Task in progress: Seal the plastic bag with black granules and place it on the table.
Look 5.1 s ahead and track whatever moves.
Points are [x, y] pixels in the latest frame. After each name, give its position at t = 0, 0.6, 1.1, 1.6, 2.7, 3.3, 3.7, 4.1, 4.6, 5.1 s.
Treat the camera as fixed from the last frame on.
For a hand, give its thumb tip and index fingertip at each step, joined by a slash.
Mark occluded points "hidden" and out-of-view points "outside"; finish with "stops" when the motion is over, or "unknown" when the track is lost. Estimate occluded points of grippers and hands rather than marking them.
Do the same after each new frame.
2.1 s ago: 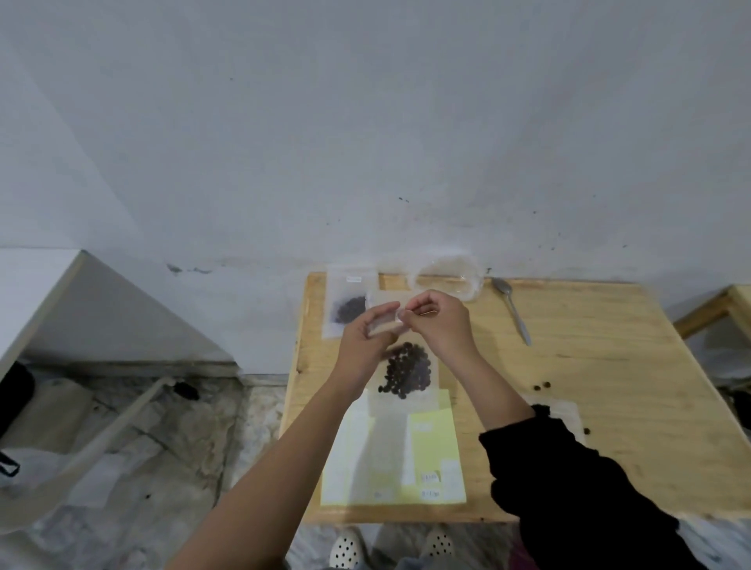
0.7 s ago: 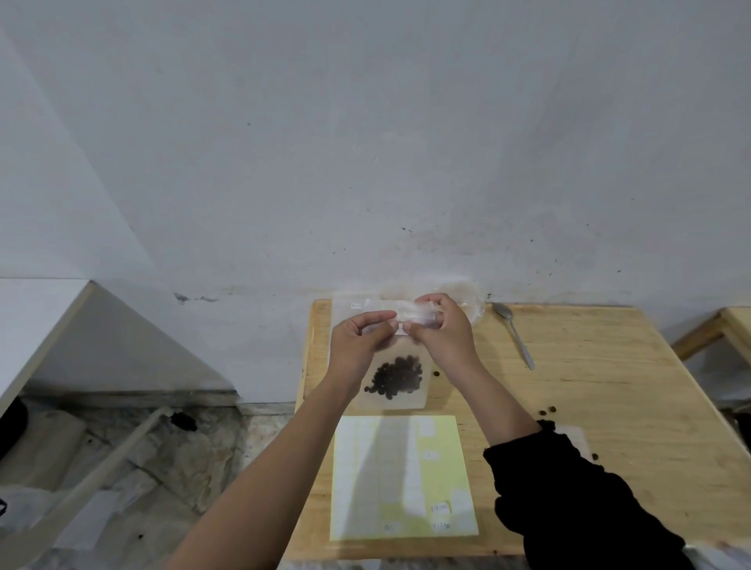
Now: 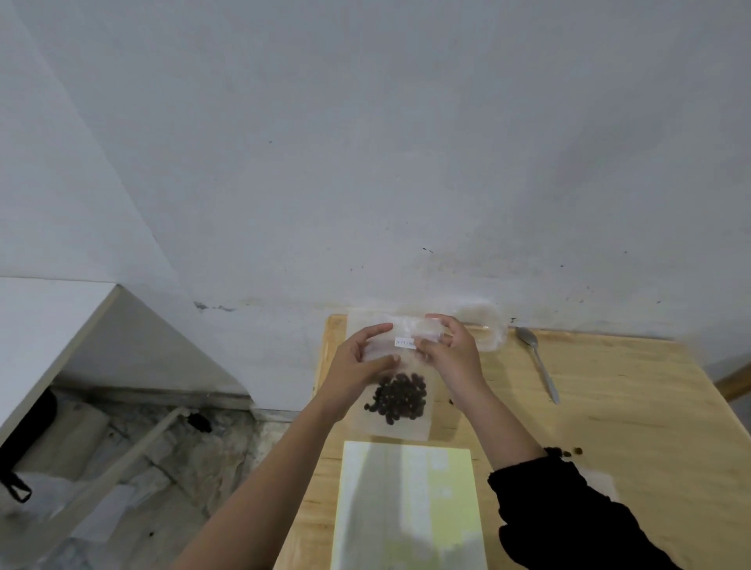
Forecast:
translucent bag of black granules: [397, 382] [380, 352] [380, 354] [367, 346] stops
translucent bag of black granules: [598, 485] [598, 485] [598, 485] [598, 485] [480, 462] [418, 436] [423, 406] [445, 392] [456, 396] [459, 413]
small white label sticker: [405, 343] [376, 321] stops
small white label sticker: [451, 554] [451, 554] [451, 554] [451, 554] [451, 554] [446, 552] [489, 406] [461, 340] [455, 341] [449, 352]
left hand: [398, 360]/[394, 328] [368, 326]/[357, 313] [371, 322]/[356, 309] [504, 428]/[498, 405] [482, 450]/[482, 424] [407, 428]/[394, 395] [417, 403]/[411, 360] [439, 375]/[443, 326] [443, 379]/[450, 326] [451, 379]/[447, 336]
right hand: [415, 339]/[423, 317] [397, 347]/[403, 333] [404, 345]/[407, 331] [555, 453]/[561, 441] [519, 483]/[531, 477] [446, 556]/[452, 550] [492, 410]/[494, 420] [457, 336]/[468, 348] [456, 340]/[464, 349] [451, 352]/[484, 346]

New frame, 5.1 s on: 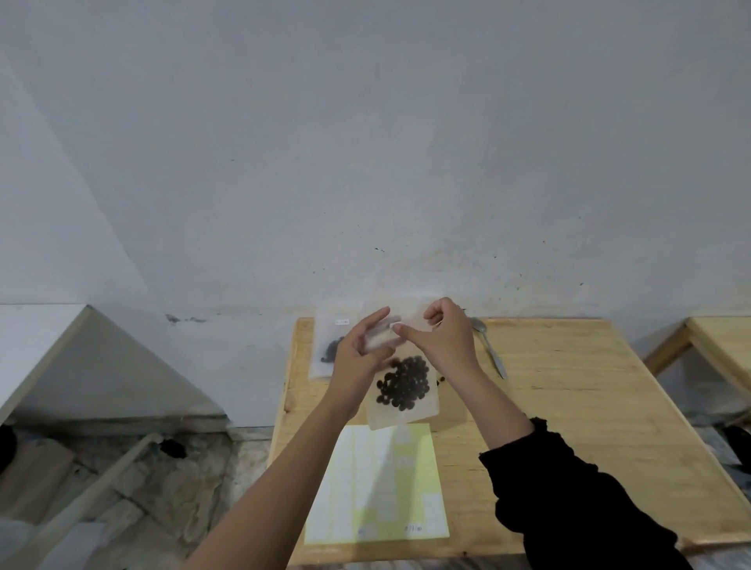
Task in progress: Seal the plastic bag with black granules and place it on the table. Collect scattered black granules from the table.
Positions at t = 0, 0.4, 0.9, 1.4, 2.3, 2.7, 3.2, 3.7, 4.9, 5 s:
translucent bag of black granules: [402, 371] [392, 370] [377, 372] [354, 367] [347, 329] [340, 336] stops
small white label sticker: [394, 326] [390, 322] [378, 333] [359, 326] [345, 306] [336, 314] stops
left hand: [395, 345]/[390, 310] [390, 324]/[382, 307] [369, 332]/[369, 316] [355, 325]/[351, 308] [334, 314]/[327, 306] [331, 324]/[320, 313] [343, 316]/[340, 309] [381, 419]/[376, 406] [396, 413]/[390, 395] [400, 413]/[390, 390]
right hand: [395, 323]/[422, 317] [391, 317]/[423, 297] [385, 327]/[407, 306] [356, 326]/[382, 301] [355, 330]/[364, 318] [354, 334]/[354, 321] [386, 331]/[383, 322] [389, 369]/[384, 361] [432, 365]/[424, 363] [416, 371]/[417, 373]

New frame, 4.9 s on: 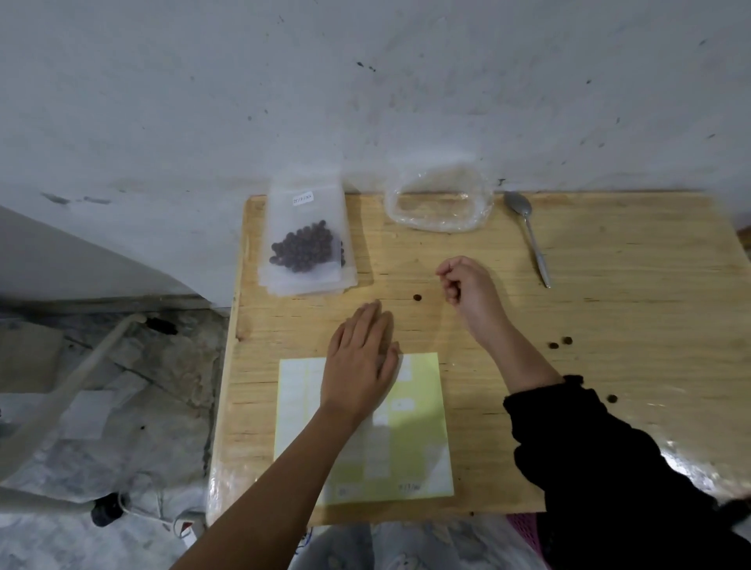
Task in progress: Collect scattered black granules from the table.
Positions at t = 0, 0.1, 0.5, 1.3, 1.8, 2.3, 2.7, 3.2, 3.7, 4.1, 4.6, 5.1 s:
left hand: [391, 342]/[385, 313] [397, 342]/[385, 307] [399, 343]/[385, 306] [416, 333]/[400, 305] [444, 333]/[416, 286] [445, 332]/[416, 284] [448, 330]/[416, 284] [465, 343]/[431, 286] [469, 361]/[442, 315] [506, 403]/[484, 354] [515, 399]/[491, 342] [517, 395]/[493, 344]
right hand: [447, 274]/[437, 274] [424, 283]/[424, 286] [413, 295]/[417, 292] [482, 296]/[470, 301] [453, 311]/[455, 298] [512, 284]/[510, 283] [470, 284]/[464, 274] [454, 285]/[461, 289] [550, 319]/[538, 319] [545, 377]/[530, 376] [514, 369]/[519, 364] [653, 374]/[657, 391]

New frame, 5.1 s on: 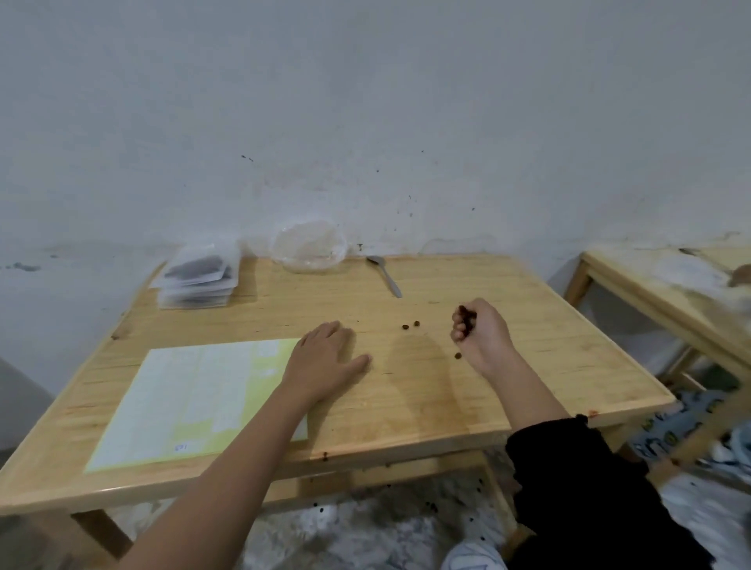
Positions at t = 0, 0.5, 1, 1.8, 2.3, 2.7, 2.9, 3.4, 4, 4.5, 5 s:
clear plastic container: [309, 247] [309, 247] [309, 247] [309, 247] [309, 247] [309, 247] [309, 247] [309, 247] [309, 247] [315, 247] [403, 239]
left hand: [370, 353]/[350, 325] [405, 350]/[380, 320] [404, 350]/[379, 320] [404, 349]/[379, 319] [404, 349]/[379, 318] [403, 348]/[378, 318] [403, 348]/[378, 319] [403, 347]/[378, 318] [354, 288]/[346, 281] [282, 250]/[283, 229] [367, 236]/[360, 224]
right hand: [462, 310]/[461, 312] [454, 350]/[455, 345] [455, 347]/[456, 353] [413, 321]/[410, 315] [437, 301]/[429, 309] [407, 320]/[406, 320] [400, 324]/[400, 320] [434, 302]/[426, 312] [411, 274]/[404, 285] [396, 265]/[389, 269] [474, 265]/[470, 265]

